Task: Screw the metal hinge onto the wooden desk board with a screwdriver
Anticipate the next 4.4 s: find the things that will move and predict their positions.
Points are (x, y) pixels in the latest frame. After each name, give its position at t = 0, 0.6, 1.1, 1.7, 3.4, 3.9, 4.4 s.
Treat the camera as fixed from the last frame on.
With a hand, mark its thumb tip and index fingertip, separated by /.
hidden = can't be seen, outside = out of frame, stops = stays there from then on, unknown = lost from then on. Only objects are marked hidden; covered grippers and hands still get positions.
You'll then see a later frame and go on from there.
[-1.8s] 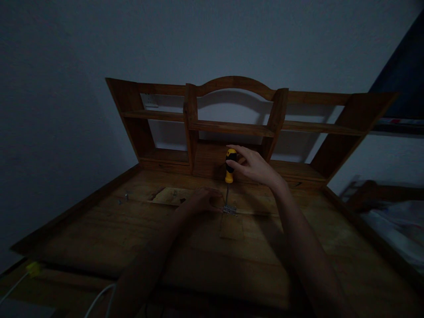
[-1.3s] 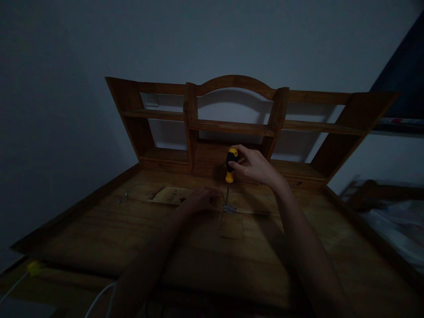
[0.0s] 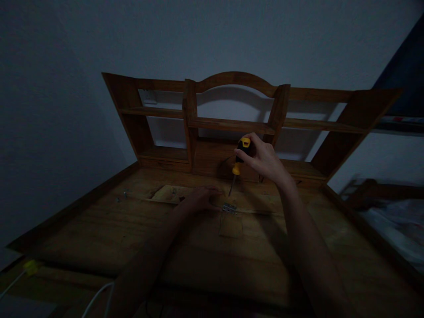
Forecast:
yellow and black screwdriver: (238, 165) (245, 160) (250, 159) (259, 155) (312, 183) stops
left hand: (221, 211)/(223, 193) (232, 212)/(235, 201) (234, 210)/(236, 203) (232, 210)/(234, 204) unknown
right hand: (237, 152)/(242, 144) (247, 144)/(252, 137) (252, 143)/(257, 135) (264, 138)/(268, 131) (327, 192)/(323, 188) stops

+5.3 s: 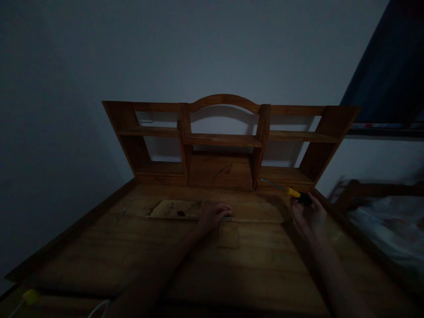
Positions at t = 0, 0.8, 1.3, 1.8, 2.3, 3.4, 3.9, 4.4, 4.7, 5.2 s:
yellow and black screwdriver: (293, 193) (264, 188) (240, 185) (243, 183) (242, 184) (240, 184) (237, 187) stops

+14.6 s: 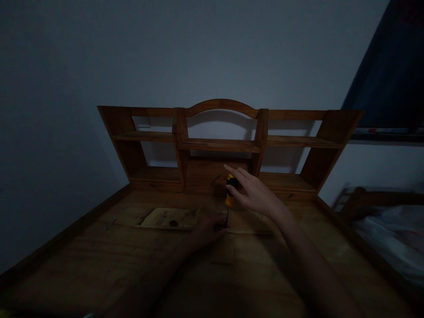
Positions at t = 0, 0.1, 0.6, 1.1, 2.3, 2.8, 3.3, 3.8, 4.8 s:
left hand: (227, 230)/(230, 222) (228, 231)/(231, 220) (215, 237)/(216, 208) (215, 235)/(216, 211) (215, 235)/(217, 212) (215, 234)/(216, 211) (215, 234)/(216, 212) (215, 235)/(216, 212) (203, 202)/(206, 196)
right hand: (231, 187)/(226, 166) (227, 188)/(226, 170) (234, 186)/(224, 168) (232, 186)/(223, 166) (226, 189)/(221, 164) (227, 188)/(222, 169) (227, 187)/(222, 168) (227, 191)/(223, 168) (223, 192)/(219, 169)

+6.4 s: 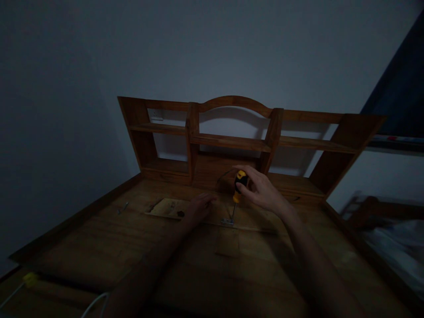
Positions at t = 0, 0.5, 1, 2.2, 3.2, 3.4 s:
left hand: (210, 202)/(217, 198) (210, 202)/(217, 198) (210, 204)/(217, 199) (217, 228)/(219, 204) stops

